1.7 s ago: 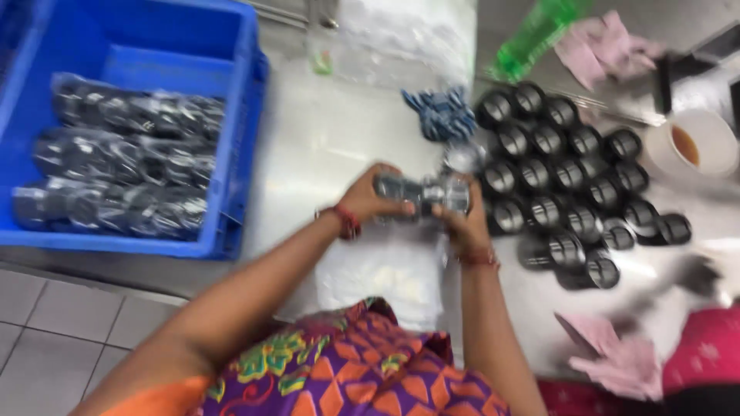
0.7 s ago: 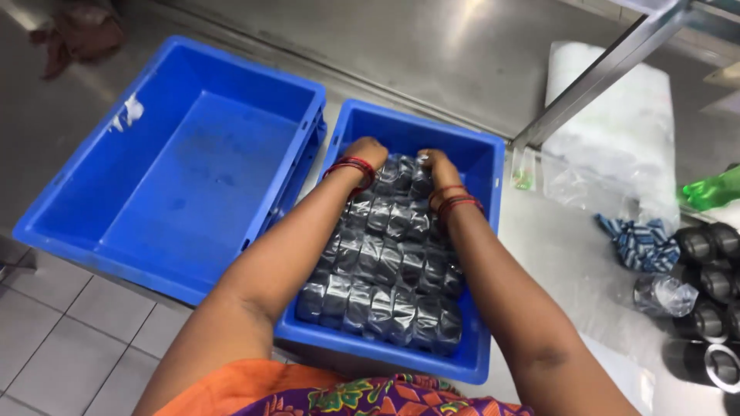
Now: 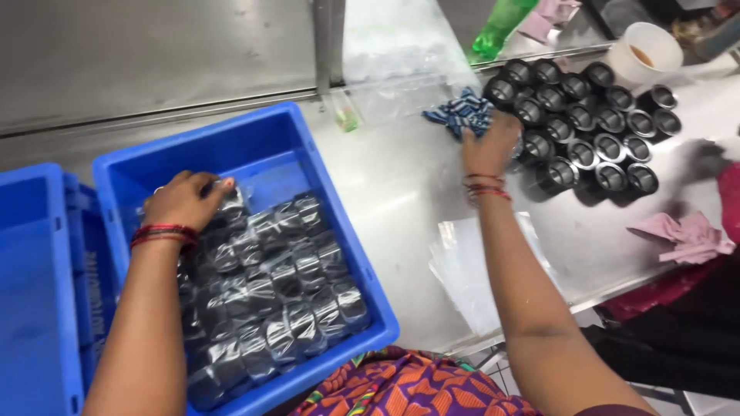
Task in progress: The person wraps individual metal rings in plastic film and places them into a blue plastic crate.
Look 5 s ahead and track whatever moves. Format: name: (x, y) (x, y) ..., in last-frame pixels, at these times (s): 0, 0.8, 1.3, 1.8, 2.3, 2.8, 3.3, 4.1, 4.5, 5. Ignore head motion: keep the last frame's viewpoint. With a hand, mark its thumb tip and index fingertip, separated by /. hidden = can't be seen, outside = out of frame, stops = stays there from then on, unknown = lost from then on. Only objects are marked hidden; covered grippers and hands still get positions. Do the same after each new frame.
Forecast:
plastic-wrapped metal ring: (504, 144) (319, 162) (254, 184) (263, 184) stops
black metal ring: (558, 176) (558, 176) (558, 176) (552, 183) (558, 228) (549, 252) (560, 250) (549, 211) (500, 176) (500, 176)
black metal ring: (535, 147) (535, 147) (535, 147) (535, 147) (535, 147) (535, 147) (535, 147) (535, 147) (542, 183) (528, 232)
small clear plastic bag: hidden hidden hidden (520, 268) (502, 264) (530, 257) (555, 256) (546, 209) (499, 174) (499, 174)
small clear plastic bag: hidden hidden hidden hidden hidden hidden hidden (495, 284) (478, 265) (492, 238)
left hand: (233, 181)/(221, 181) (265, 207)/(239, 171) (229, 211)/(231, 167) (476, 277)/(483, 252) (518, 261)/(510, 253) (530, 248)/(530, 244) (528, 261)/(521, 252) (523, 277)/(520, 269) (492, 249)/(491, 249) (484, 220)/(482, 220)
right hand: (466, 129)/(488, 112) (316, 188)/(323, 136) (266, 191)/(242, 169) (528, 188)/(536, 164) (527, 250)/(543, 209) (536, 241)/(526, 236) (504, 252)/(514, 237) (507, 235)/(520, 201) (515, 208)/(517, 161) (500, 216)/(496, 204)

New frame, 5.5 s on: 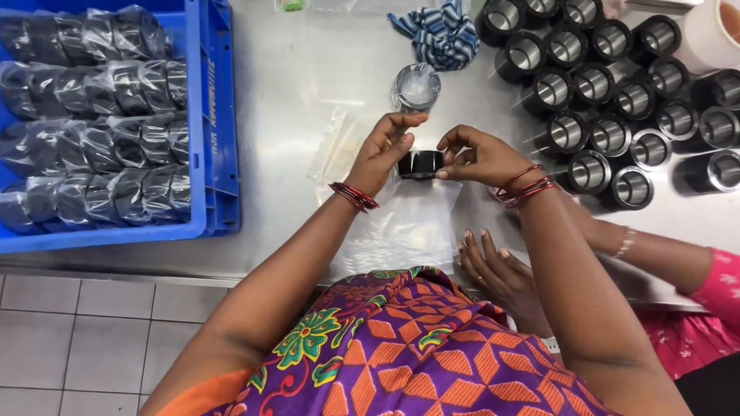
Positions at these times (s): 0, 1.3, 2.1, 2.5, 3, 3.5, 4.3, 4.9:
black metal ring: (421, 164) (437, 167) (400, 148) (389, 142) (414, 127) (379, 127) stops
black metal ring: (563, 132) (563, 132) (563, 132) (563, 132) (563, 132) (557, 119) (451, 195) (403, 198)
small clear plastic bag: (416, 185) (424, 187) (397, 150) (389, 141) (414, 125) (379, 125) stops
small clear plastic bag: hidden hidden hidden (401, 230) (423, 230) (401, 215) (443, 202) (410, 202)
left hand: (409, 134)/(418, 124) (418, 171)/(417, 165) (378, 133)/(378, 135) (377, 155)/(377, 137) (412, 211)/(415, 207) (442, 199)/(438, 200) (444, 202)/(452, 189) (393, 204)/(395, 186)
right hand: (442, 177)/(440, 150) (441, 185)/(448, 153) (402, 146)/(404, 127) (401, 165)/(396, 136) (419, 153)/(421, 128) (534, 148)/(572, 106) (467, 212)/(455, 171) (409, 213)/(414, 186)

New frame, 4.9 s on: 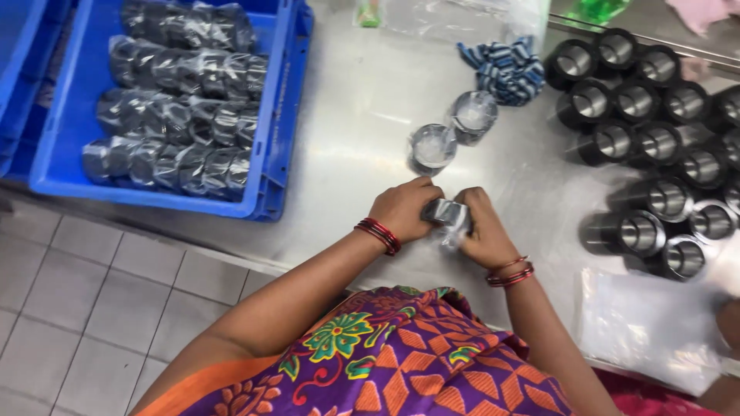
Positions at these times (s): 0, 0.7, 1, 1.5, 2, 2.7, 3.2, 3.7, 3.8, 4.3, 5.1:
black metal ring: (432, 149) (459, 148) (445, 170) (328, 72) (278, 38) (269, 18) stops
black metal ring: (449, 215) (473, 214) (491, 188) (347, 84) (290, 32) (293, 21) stops
small clear plastic bag: (432, 147) (458, 149) (443, 170) (311, 66) (263, 29) outside outside outside outside outside hidden
small clear plastic bag: (452, 221) (473, 214) (491, 188) (339, 79) (278, 24) outside outside outside outside outside hidden
bundle of clear plastic bags: hidden hidden hidden hidden hidden hidden hidden hidden hidden (399, 57) (277, 70)
left hand: (434, 220)/(438, 203) (456, 177)/(466, 125) (464, 196)/(448, 157) (360, 131)/(345, 27) (306, 85)/(316, 17) (298, 97)/(308, 53) (312, 83)/(316, 59) (309, 83)/(311, 63) (312, 82)/(314, 61) (349, 77)/(336, 27) (272, 34)/(290, 36)
right hand: (447, 231)/(457, 206) (477, 215)/(487, 201) (490, 191)/(497, 183) (367, 120)/(379, 82) (304, 81)/(317, 15) (526, 34)/(532, 5) outside (594, 28)/(600, 35) (586, 51)/(596, 54) (414, 85)/(405, 72) (293, 98)/(287, 85)

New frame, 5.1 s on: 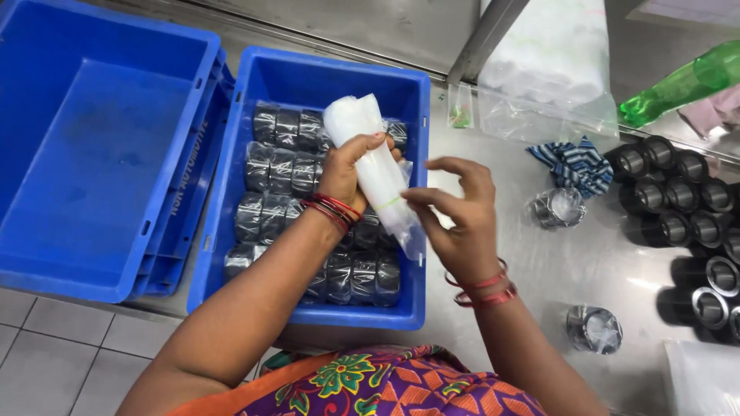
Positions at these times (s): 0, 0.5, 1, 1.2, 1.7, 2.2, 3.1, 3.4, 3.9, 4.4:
bundle of clear plastic bags: (372, 168) (360, 166) (337, 149) (335, 146) (404, 174) (514, 263) (570, 337) (568, 341) (574, 337) (577, 322)
green rubber band: (393, 201) (413, 229) (458, 107) (454, 115) hidden hidden hidden hidden hidden hidden
left hand: (377, 138)/(386, 137) (354, 129)/(361, 127) (315, 107)/(329, 108) (315, 105)/(329, 105) (398, 145)/(415, 132) (507, 251)/(506, 220) (590, 312)/(576, 304) (588, 305)/(579, 314) (579, 300)/(554, 294) (589, 352)/(544, 270)
right hand: (410, 206)/(409, 195) (424, 238)/(421, 229) (461, 100)/(459, 100) (470, 85)/(460, 78) (534, 234)/(453, 207) (588, 297)/(525, 263) (577, 355)/(582, 318) (568, 345)/(573, 316) (587, 345)/(585, 316) (587, 337)/(609, 312)

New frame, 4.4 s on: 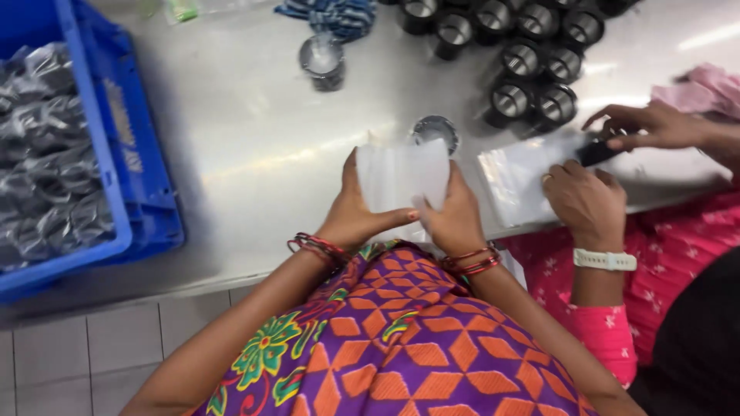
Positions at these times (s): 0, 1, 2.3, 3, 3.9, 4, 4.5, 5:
bundle of clear plastic bags: (402, 185) (396, 194) (348, 184) (309, 202) (307, 203) (307, 212) stops
plastic-wrapped metal ring: hidden hidden hidden (358, 192) (358, 192) (358, 192) (358, 192) (405, 178)
plastic-wrapped metal ring: hidden hidden hidden (454, 187) (454, 187) (502, 200) (463, 176) (470, 197)
left hand: (411, 211)/(359, 145) (354, 197)/(347, 154) (311, 179)/(299, 129) (267, 209)/(269, 181) (250, 228)/(281, 197) (282, 219)/(313, 195) (332, 208)/(347, 181) (433, 197)/(418, 153)
right hand: (417, 196)/(434, 161) (648, 156)/(640, 169) (429, 204)/(437, 195) (357, 198)/(358, 186) (453, 196)/(446, 165) (481, 218)/(528, 164) (442, 192)/(485, 137) (445, 209)/(497, 169)

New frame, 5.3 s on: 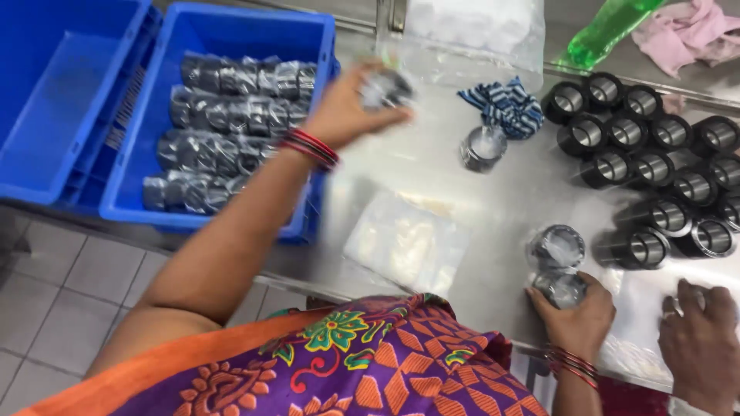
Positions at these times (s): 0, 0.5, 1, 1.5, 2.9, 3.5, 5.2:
plastic-wrapped metal ring: (386, 91) (306, 41) (294, 48) (282, 54) (282, 54) (282, 54) hidden
plastic-wrapped metal ring: (561, 288) (543, 243) (250, 43) (237, 39) hidden (203, 49) hidden
plastic-wrapped metal ring: (556, 248) (556, 248) (556, 248) (556, 248) (204, 39) (160, 46) hidden
left hand: (406, 116)/(392, 73) (328, 73)/(306, 40) (227, 72)/(235, 45) (245, 78)/(223, 22) (186, 15)/(194, 13) (137, 25)/outside unknown
right hand: (532, 292)/(583, 277) (520, 252)/(559, 225) (255, 81)/(260, 19) (411, 82)/(403, 64) (220, 71)/(241, 48) (303, 146)/(338, 99) (245, 143)/(237, 131)

